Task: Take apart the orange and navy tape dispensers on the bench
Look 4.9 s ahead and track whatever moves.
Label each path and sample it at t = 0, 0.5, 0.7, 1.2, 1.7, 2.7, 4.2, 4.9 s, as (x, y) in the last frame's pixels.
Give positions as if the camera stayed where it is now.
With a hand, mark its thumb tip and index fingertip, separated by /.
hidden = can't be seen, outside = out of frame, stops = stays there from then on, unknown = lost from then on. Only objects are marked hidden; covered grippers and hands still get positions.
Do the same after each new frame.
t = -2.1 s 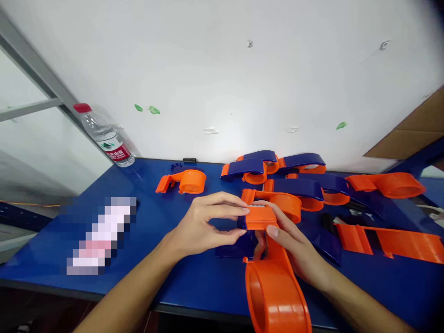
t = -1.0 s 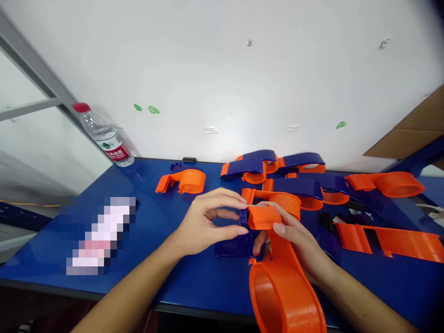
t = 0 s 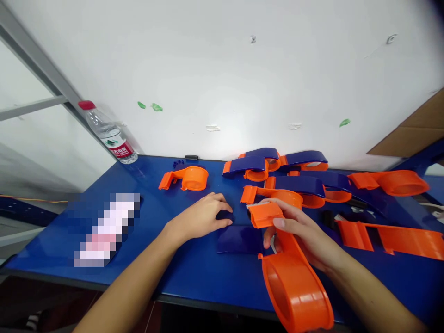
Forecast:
orange tape dispenser body: (291, 266) (282, 265) (280, 262) (286, 247) (299, 262) (296, 269) (307, 244) (303, 246)
small black roller: hidden hidden hidden (240, 214) (242, 222) hidden (245, 224) (245, 224)
serrated metal blade: (259, 203) (255, 205) (254, 204) (265, 194) (254, 206) (248, 218) (233, 222) (227, 228)
left hand: (232, 222)/(234, 214) (252, 227)/(258, 204) (252, 224)/(254, 206) (238, 217)/(241, 213) (237, 226)/(243, 222) (249, 218)/(236, 235) (233, 217)/(229, 223) (226, 221)/(226, 227)
right hand: (268, 218)/(257, 206) (263, 221)/(250, 207) (261, 221)/(251, 204) (272, 208)/(263, 197) (274, 211)/(254, 201) (263, 228)/(249, 214) (283, 202)/(283, 216) (277, 209)/(276, 222)

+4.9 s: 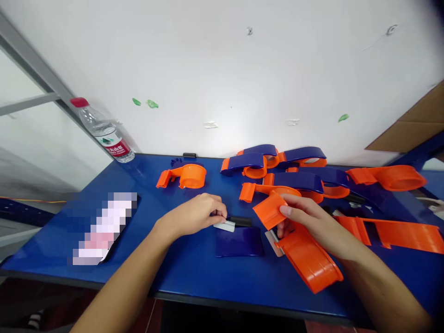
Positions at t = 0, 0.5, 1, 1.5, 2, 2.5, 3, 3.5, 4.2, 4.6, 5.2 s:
orange tape dispenser body: (300, 242) (297, 244) (294, 278) (290, 219) (303, 206) (280, 218) (246, 233) (187, 230) (170, 215) (165, 215) (161, 214)
small black roller: (241, 221) (241, 221) (243, 222) (245, 223) (246, 223) hidden hidden hidden (173, 187) stops
serrated metal blade: (225, 226) (225, 225) (225, 225) (225, 225) (219, 222) hidden hidden hidden (156, 192) stops
curved navy cover: (239, 242) (239, 242) (239, 242) (239, 242) (247, 242) (197, 207) (180, 207) (175, 201) (175, 196) stops
left hand: (224, 219)/(224, 225) (231, 210)/(233, 213) (250, 284)/(269, 241) (253, 246)/(250, 203) (251, 269)/(260, 233) (201, 219)/(208, 198) (181, 218)/(188, 197) (169, 209)/(177, 190) (179, 225)/(178, 196) (176, 221)/(175, 190) (265, 233)/(270, 194)
right hand: (275, 206)/(274, 218) (273, 211)/(268, 215) (256, 245)/(257, 242) (300, 235)/(290, 204) (312, 212)/(302, 190) (286, 228)/(276, 202) (249, 251)/(243, 227) (184, 251)/(192, 220) (225, 214)/(218, 190) (287, 205)/(278, 190) (290, 240)/(277, 228)

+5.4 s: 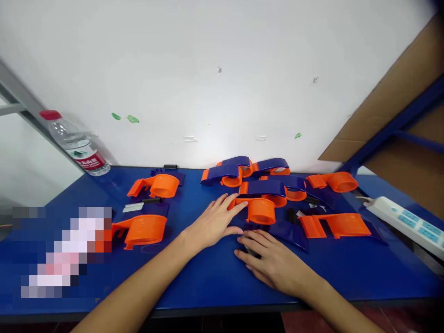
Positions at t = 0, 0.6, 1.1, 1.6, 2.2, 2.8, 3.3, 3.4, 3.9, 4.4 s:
orange tape dispenser body: (256, 210) (256, 210) (256, 210) (256, 210) (256, 210) (256, 210) (258, 210) (258, 210) (258, 211) (271, 216)
serrated metal blade: (250, 245) (250, 245) (250, 245) (250, 245) (250, 245) (250, 245) (250, 245) (250, 245) (250, 241) (268, 245)
curved navy cover: (286, 232) (286, 232) (286, 232) (286, 232) (286, 232) (286, 232) (286, 233) (285, 231) (297, 233) (307, 235)
orange tape dispenser body: (337, 226) (337, 226) (343, 224) (348, 231) (355, 230) (360, 231) stops
left hand: (241, 231)/(248, 203) (254, 239)/(259, 222) (266, 276)/(277, 258) (262, 276)/(275, 257) (263, 276)/(275, 259) (264, 278)/(275, 259) (251, 231)/(254, 222) (245, 225)/(246, 209) (237, 226)/(241, 203) (242, 231)/(252, 213)
right hand: (249, 260)/(236, 251) (327, 227)/(324, 207) (351, 230)/(357, 206) (356, 239)/(357, 209) (300, 225)/(291, 209) (315, 222)/(305, 211) (288, 243)/(276, 226) (290, 243)/(278, 227) (259, 260)/(244, 248) (279, 256)/(263, 244)

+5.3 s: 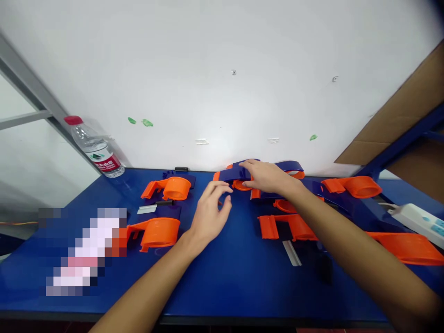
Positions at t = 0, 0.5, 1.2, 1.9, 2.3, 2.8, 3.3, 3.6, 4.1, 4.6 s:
small black roller: (324, 268) (324, 268) (384, 295) (333, 211) (318, 209) (316, 211) hidden hidden hidden hidden
orange tape dispenser body: (239, 183) (241, 186) (240, 184) (240, 184) (240, 184) (240, 184) (240, 184) (239, 185) (232, 185) (257, 223)
curved navy cover: (233, 174) (233, 176) (234, 175) (234, 175) (234, 175) (234, 175) (234, 175) (231, 177) (230, 173) (269, 205)
left hand: (227, 196)/(234, 194) (224, 195)/(218, 174) (232, 203)/(221, 181) (231, 204)/(223, 182) (229, 205)/(223, 182) (227, 206)/(222, 183) (227, 206)/(218, 179) (225, 204)/(213, 179) (214, 184)/(205, 173) (244, 213)/(234, 184)
right hand: (243, 182)/(239, 167) (236, 182)/(233, 167) (372, 282)/(383, 295) (320, 213)/(326, 211) (310, 211)/(315, 207) (313, 217)/(303, 210) (290, 190)/(287, 183) (238, 185)/(232, 170) (234, 182)/(229, 167) (271, 220)/(261, 189)

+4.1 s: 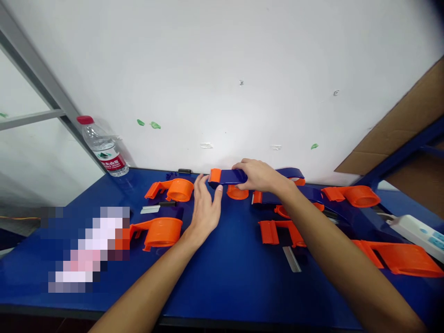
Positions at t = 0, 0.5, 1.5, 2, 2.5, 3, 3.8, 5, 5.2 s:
orange tape dispenser body: (234, 189) (259, 226) (263, 244) (262, 247) (261, 248) (260, 249) (264, 251) (253, 226) (251, 227)
curved navy cover: (234, 177) (272, 210) (253, 223) (251, 225) (251, 225) (251, 225) (262, 233) (233, 255) (233, 255)
small navy end cap: hidden (238, 218) (235, 235) (235, 235) (234, 235) (234, 231) (230, 237) (220, 216) (217, 213)
left hand: (218, 187)/(210, 175) (249, 216)/(239, 188) (251, 236)/(245, 212) (250, 237)/(243, 214) (250, 238)/(242, 215) (250, 231)/(242, 215) (247, 242)/(243, 214) (221, 207)/(226, 189) (217, 204)/(224, 187)
right hand: (237, 185)/(233, 170) (274, 224)/(265, 194) (265, 238)/(252, 226) (267, 241)/(251, 227) (262, 238)/(252, 228) (263, 238)/(252, 226) (266, 247)/(250, 220) (241, 269)/(228, 243) (241, 279)/(228, 244)

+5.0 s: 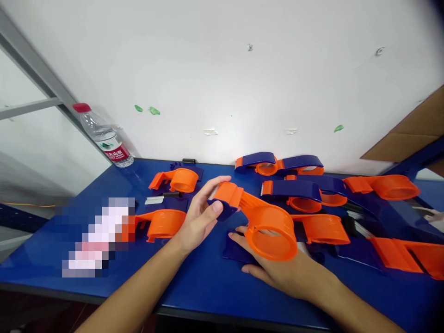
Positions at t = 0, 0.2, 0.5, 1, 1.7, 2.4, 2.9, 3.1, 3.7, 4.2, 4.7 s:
orange tape dispenser body: (262, 222) (259, 223) (238, 233) (269, 272) (273, 266) (276, 267) (280, 268) (281, 268) (280, 268) (288, 266) (295, 266)
small navy end cap: (223, 210) (220, 207) (196, 196) (235, 219) (242, 216) (241, 218) (241, 220) (241, 221) (241, 220) (241, 217) (244, 216)
left hand: (223, 200)/(231, 179) (219, 197)/(228, 177) (193, 177)/(216, 171) (238, 210)/(255, 206) (243, 223)/(252, 205) (246, 230)/(249, 211) (247, 232)/(249, 213) (247, 231)/(249, 212) (246, 230)/(250, 211) (245, 229)/(248, 211) (247, 233)/(249, 209)
right hand: (248, 264)/(233, 236) (247, 274)/(234, 238) (268, 232)/(252, 230) (262, 234)/(256, 198) (265, 219)/(257, 202) (265, 216)/(256, 201) (265, 217)/(255, 201) (265, 217)/(254, 204) (266, 218)/(256, 203) (268, 215)/(257, 200) (272, 213)/(259, 199)

